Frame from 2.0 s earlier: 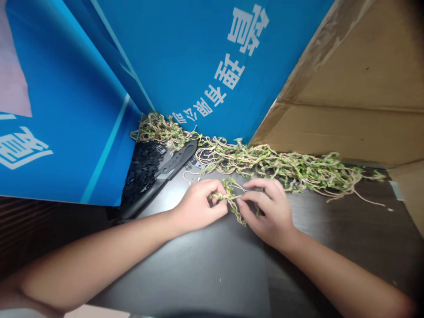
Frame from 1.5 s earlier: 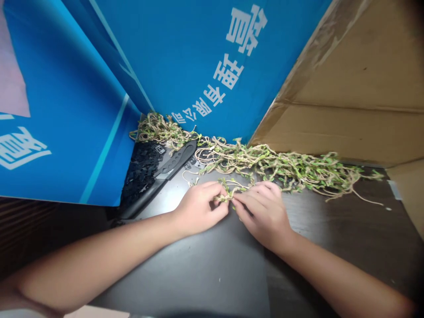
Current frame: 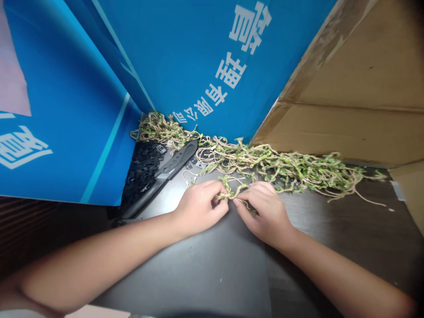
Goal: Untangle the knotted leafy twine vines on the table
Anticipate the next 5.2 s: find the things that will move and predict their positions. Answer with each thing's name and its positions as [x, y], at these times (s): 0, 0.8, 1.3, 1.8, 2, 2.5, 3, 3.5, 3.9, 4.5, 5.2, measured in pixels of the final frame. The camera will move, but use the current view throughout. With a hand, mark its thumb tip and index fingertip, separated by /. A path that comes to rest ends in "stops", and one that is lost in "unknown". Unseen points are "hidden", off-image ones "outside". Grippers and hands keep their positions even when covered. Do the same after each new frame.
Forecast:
leafy twine vine strand: [231, 195] [230, 212] [269, 209] [268, 212] [286, 218] [232, 209] [231, 206] [231, 207] [230, 207] [229, 208] [291, 210]
left hand: [223, 201]/[224, 201] [216, 192]/[219, 193] [221, 199]/[221, 200] [233, 213]/[228, 213] [234, 215]/[224, 215] [225, 215]/[224, 215] [225, 206]/[223, 211] [226, 208]/[223, 213] [225, 208]/[222, 215] [223, 209]/[220, 214] [234, 256]/[226, 230]
right hand: [237, 202]/[238, 205] [251, 221]/[259, 231] [351, 223]/[346, 214] unknown

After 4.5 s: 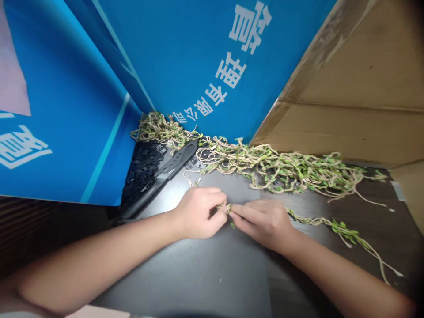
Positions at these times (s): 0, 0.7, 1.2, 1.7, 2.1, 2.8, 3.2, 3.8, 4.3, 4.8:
leafy twine vine strand: [229, 208] [291, 210] [293, 208] [292, 209] [292, 209] [233, 208] [234, 206] [235, 200] [235, 196] [235, 202]
left hand: [223, 209]/[220, 215] [234, 257]/[226, 230] [177, 215]/[166, 188] [183, 196]/[176, 201] [217, 217]/[234, 194] [230, 214]/[238, 206] [231, 212]/[230, 214] [235, 204]/[235, 209] [235, 202]/[240, 200] [230, 205]/[233, 212]
right hand: [235, 214]/[232, 213] [237, 205]/[231, 203] [238, 202]/[234, 201] [237, 203]/[234, 205] [237, 204]/[234, 206] [238, 211]/[238, 215] [237, 209]/[237, 213] [239, 202]/[231, 199] [233, 212]/[236, 216] [235, 210]/[240, 214]

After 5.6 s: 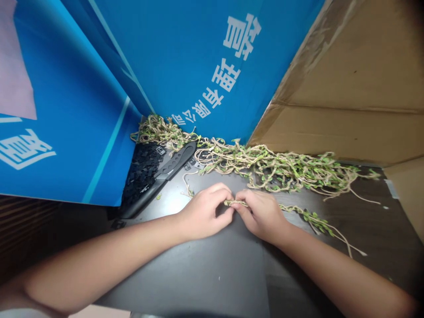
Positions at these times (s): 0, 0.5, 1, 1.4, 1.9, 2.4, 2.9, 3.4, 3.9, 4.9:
leafy twine vine strand: [235, 202] [232, 203] [230, 201] [231, 198] [231, 198] [231, 197] [231, 197] [233, 200] [235, 194] [231, 198]
left hand: [232, 209]/[233, 207] [229, 206]/[231, 206] [225, 202]/[229, 202] [230, 202]/[231, 199] [229, 199]/[231, 197] [227, 200]/[227, 198] [230, 200]/[229, 198] [234, 205]/[232, 203] [232, 198]/[231, 200] [225, 204]/[225, 205]
right hand: [235, 203]/[237, 205] [233, 206]/[234, 207] [235, 206]/[234, 208] [237, 199]/[234, 201] [238, 198]/[232, 199] [235, 205]/[231, 201] [237, 201]/[234, 201] [238, 201]/[235, 198] [238, 205]/[236, 199] [235, 206]/[235, 203]

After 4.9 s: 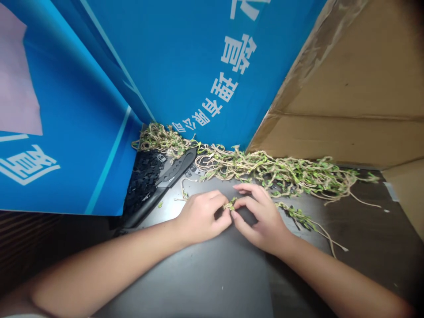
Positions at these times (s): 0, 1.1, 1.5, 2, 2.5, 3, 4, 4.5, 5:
right hand: [236, 213]/[236, 210] [237, 209]/[236, 207] [238, 215]/[238, 214] [238, 208]/[237, 204] [237, 208]/[238, 206] [236, 210]/[235, 207] [237, 209]/[235, 210] [238, 214]/[242, 216] [237, 208]/[232, 207]

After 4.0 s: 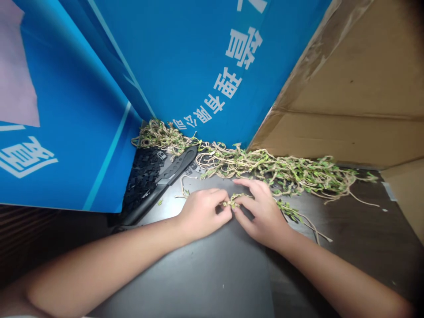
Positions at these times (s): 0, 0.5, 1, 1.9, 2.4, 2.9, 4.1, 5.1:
right hand: [238, 207]/[236, 208] [240, 212]/[244, 214] [238, 206]/[233, 205] [242, 208]/[231, 202] [239, 206]/[231, 202] [237, 207]/[230, 202] [239, 215]/[230, 201] [237, 209]/[233, 205]

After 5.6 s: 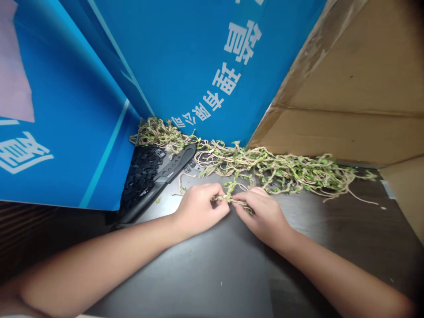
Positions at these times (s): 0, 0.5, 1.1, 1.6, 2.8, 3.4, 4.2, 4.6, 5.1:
leafy twine vine strand: [229, 195] [228, 195] [229, 196] [228, 196] [273, 211] [266, 213] [230, 208] [229, 203] [228, 204]
left hand: [223, 202]/[222, 204] [221, 201]/[221, 202] [220, 198]/[218, 201] [221, 200]/[218, 203] [222, 202]/[219, 205] [230, 210]/[226, 212] [228, 214]/[226, 212] [223, 207]/[222, 209] [224, 205]/[219, 208]
right hand: [237, 203]/[234, 202] [241, 203]/[230, 199] [240, 205]/[232, 198] [238, 203]/[232, 200] [321, 228]/[317, 240] [307, 201]/[310, 197] [236, 211]/[233, 209] [237, 206]/[229, 203] [235, 210]/[229, 209]

